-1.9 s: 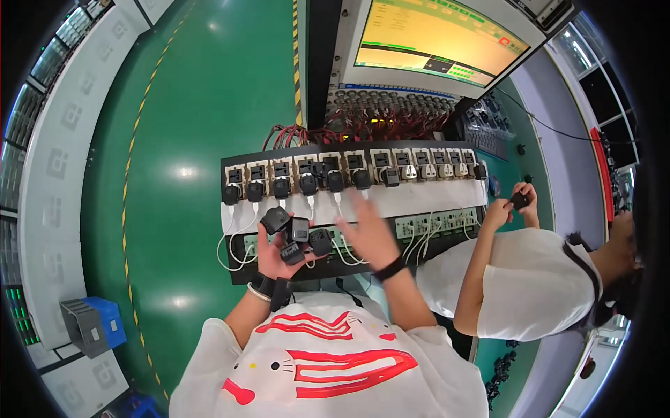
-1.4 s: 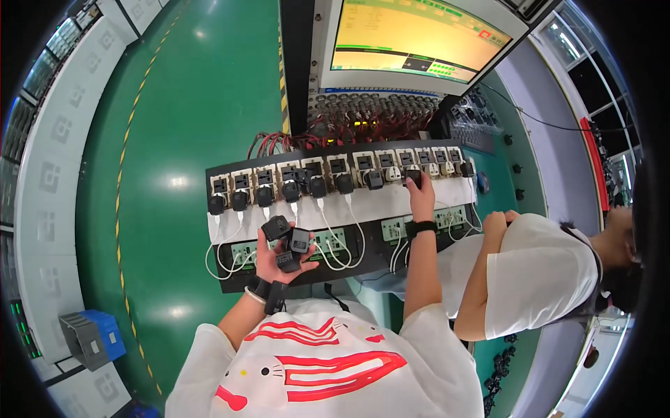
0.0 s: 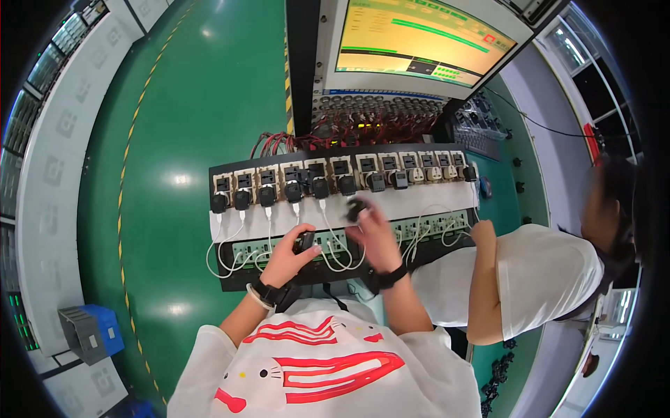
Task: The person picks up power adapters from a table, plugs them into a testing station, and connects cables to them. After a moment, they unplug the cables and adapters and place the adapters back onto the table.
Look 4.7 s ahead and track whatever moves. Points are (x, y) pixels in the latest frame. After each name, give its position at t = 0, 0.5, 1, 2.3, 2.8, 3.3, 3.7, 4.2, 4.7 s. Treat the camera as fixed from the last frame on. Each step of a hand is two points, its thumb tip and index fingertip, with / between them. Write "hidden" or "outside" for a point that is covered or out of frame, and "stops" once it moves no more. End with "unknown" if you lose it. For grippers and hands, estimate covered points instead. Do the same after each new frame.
black power adapter: (357, 209) (423, 177) stops
black power adapter: (305, 241) (297, 243) (311, 235) (440, 175) (441, 175) (447, 177) stops
black power adapter: (293, 255) (290, 249) (304, 245) (295, 264) (314, 242) (335, 230) (437, 196) (452, 174) (461, 177)
left hand: (317, 252)/(313, 231) (301, 250)/(298, 229) (319, 248)/(308, 222) (294, 241)/(306, 240) (303, 239)/(310, 225) (327, 232)/(323, 214) (333, 227)/(348, 227) (332, 246)/(340, 244) (333, 247)/(343, 246)
right hand: (368, 211)/(363, 199) (419, 181)/(429, 168) (333, 234)/(328, 215) (437, 179)/(449, 172) (437, 178)/(452, 169) (336, 257)/(343, 230) (428, 204)/(435, 195) (448, 177)/(457, 178) (391, 251)/(400, 243)

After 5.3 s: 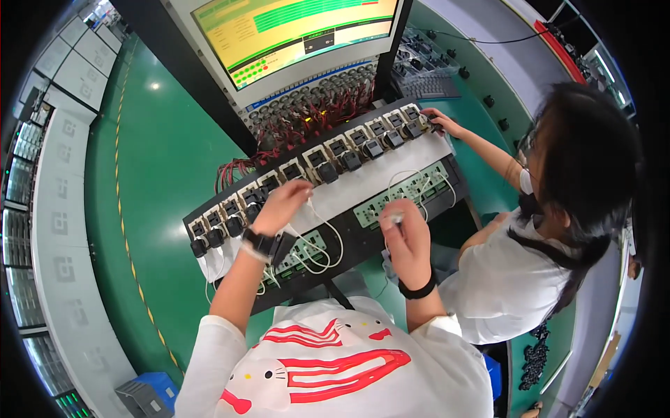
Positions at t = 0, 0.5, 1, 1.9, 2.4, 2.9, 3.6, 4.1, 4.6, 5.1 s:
white USB cable: (392, 220) (342, 215) (336, 211) (347, 237) stops
white USB cable: hidden hidden hidden (388, 212) (366, 230) (387, 210) (357, 201) (358, 194) (356, 219) (347, 219)
left hand: (308, 193)/(311, 189) (330, 175)/(324, 163) (329, 176)/(324, 165) (329, 172)/(324, 160) (352, 161)/(345, 147) (348, 159)/(342, 150) (347, 162)/(342, 153) stops
right hand: (384, 220)/(385, 216) (333, 192)/(333, 193) (333, 191)/(336, 191) (379, 228)/(386, 223) (362, 260)/(354, 249) (394, 203)/(389, 200) (356, 181)/(352, 188) (356, 184)/(358, 186) (360, 183)/(355, 190) (354, 183)/(353, 190)

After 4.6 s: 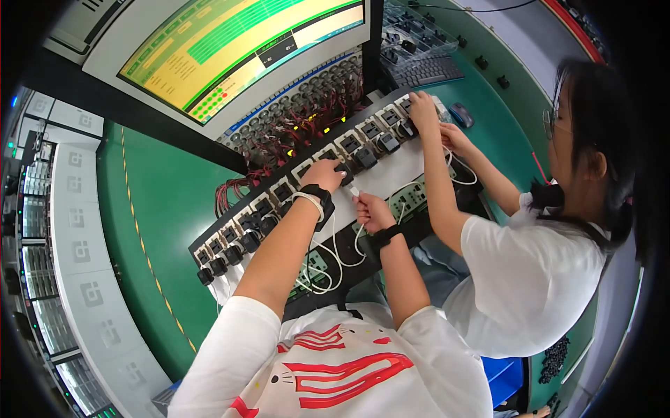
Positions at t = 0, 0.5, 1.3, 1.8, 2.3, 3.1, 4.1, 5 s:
white USB cable: hidden hidden (395, 228) (395, 260) (397, 223) (378, 190) (373, 190) hidden
left hand: (343, 175)/(338, 161) (343, 175)/(339, 162) (343, 173)/(338, 161) (344, 171)/(338, 158) (365, 156)/(356, 143) (365, 159)/(359, 147) (371, 160)/(364, 149) outside
right hand: (360, 192)/(355, 201) (354, 192)/(353, 201) (384, 250)/(393, 236) (389, 280)/(390, 252) (384, 209)/(387, 212) (380, 176)/(374, 184) (381, 176)/(378, 179) (303, 247)/(301, 227)

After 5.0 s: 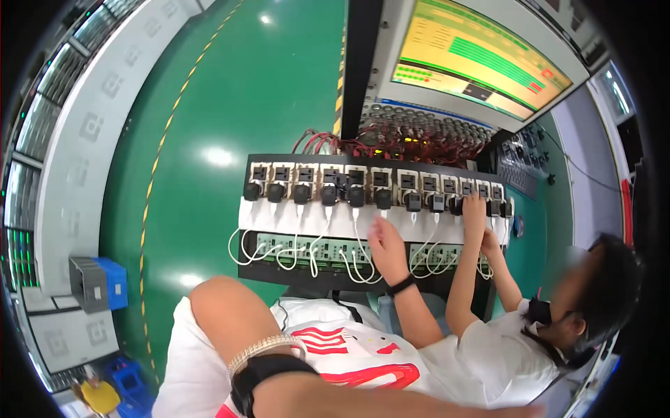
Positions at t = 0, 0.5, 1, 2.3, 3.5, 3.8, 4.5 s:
black power adapter: (356, 196) (357, 192) (365, 259) (347, 230) (359, 210) stops
black power adapter: (329, 194) (329, 194) (329, 194) (329, 194) (312, 272) (235, 151) (330, 209)
white USB cable: (359, 242) (359, 242) (356, 298) (355, 272) (354, 277) hidden hidden
white USB cable: (318, 240) (318, 240) (318, 240) (318, 240) (330, 291) (328, 298) (313, 287)
right hand: (371, 234)/(380, 216) (351, 199)/(371, 184) (366, 273)/(374, 248) (352, 289)/(351, 291) (313, 272)/(312, 273) (345, 269)/(340, 272) (335, 272)/(335, 266)

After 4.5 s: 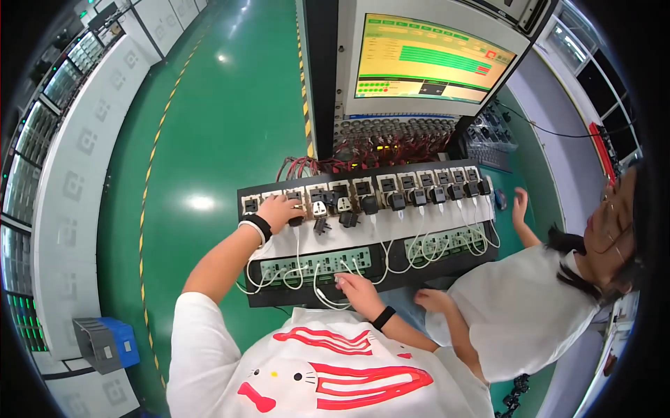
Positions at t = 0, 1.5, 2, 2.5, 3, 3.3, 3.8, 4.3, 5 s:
black power adapter: (295, 218) (251, 221) (321, 224) (315, 238) stops
black power adapter: (268, 220) (268, 220) (268, 220) (272, 220) (310, 266) (251, 242) (171, 203) (301, 225) (299, 228)
black power adapter: (246, 224) (246, 224) (246, 224) (246, 224) (246, 224) (246, 224) (246, 224) (246, 224) (292, 266)
white USB cable: (297, 259) (318, 299) (317, 298) (311, 298) hidden hidden hidden hidden hidden
white USB cable: (248, 267) (248, 267) (248, 267) (248, 267) (280, 305) (278, 318) (284, 297) (282, 297) hidden
white USB cable: (232, 278) (232, 278) (232, 278) (232, 278) (232, 278) (232, 278) (232, 278) (232, 278) (284, 300)
left hand: (287, 219)/(303, 214) (257, 228)/(258, 224) (316, 222)/(319, 213) (270, 234)/(278, 228) (299, 281)/(307, 268) (294, 298)/(295, 287) (173, 208)/(170, 200) (297, 224)/(304, 213) (284, 268)/(287, 262)
right hand: (340, 282)/(338, 277) (339, 286)/(336, 296) (341, 281)/(340, 291) (328, 287)/(338, 262) (310, 276)/(309, 278) (302, 296)/(299, 296) (323, 277)/(320, 282) (314, 283)/(310, 286) (309, 291)/(309, 276)

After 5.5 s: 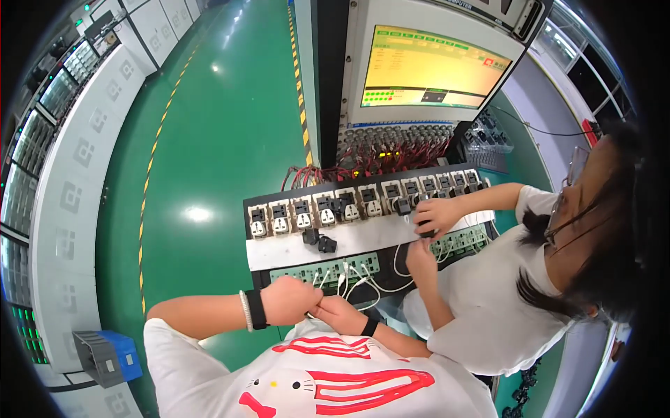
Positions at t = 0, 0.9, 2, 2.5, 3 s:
black power adapter: (313, 309) hidden (252, 232) (260, 227) (251, 230)
white USB cable: (318, 295) (289, 307) stops
left hand: (303, 310)/(306, 302) (301, 255)/(305, 239) (257, 226)/(253, 226) (266, 228)/(254, 223) (257, 228)/(254, 227)
right hand: (310, 307)/(307, 308) (342, 213)/(345, 197) (309, 254)/(309, 254) (297, 269)/(297, 268) (305, 309)/(307, 310)

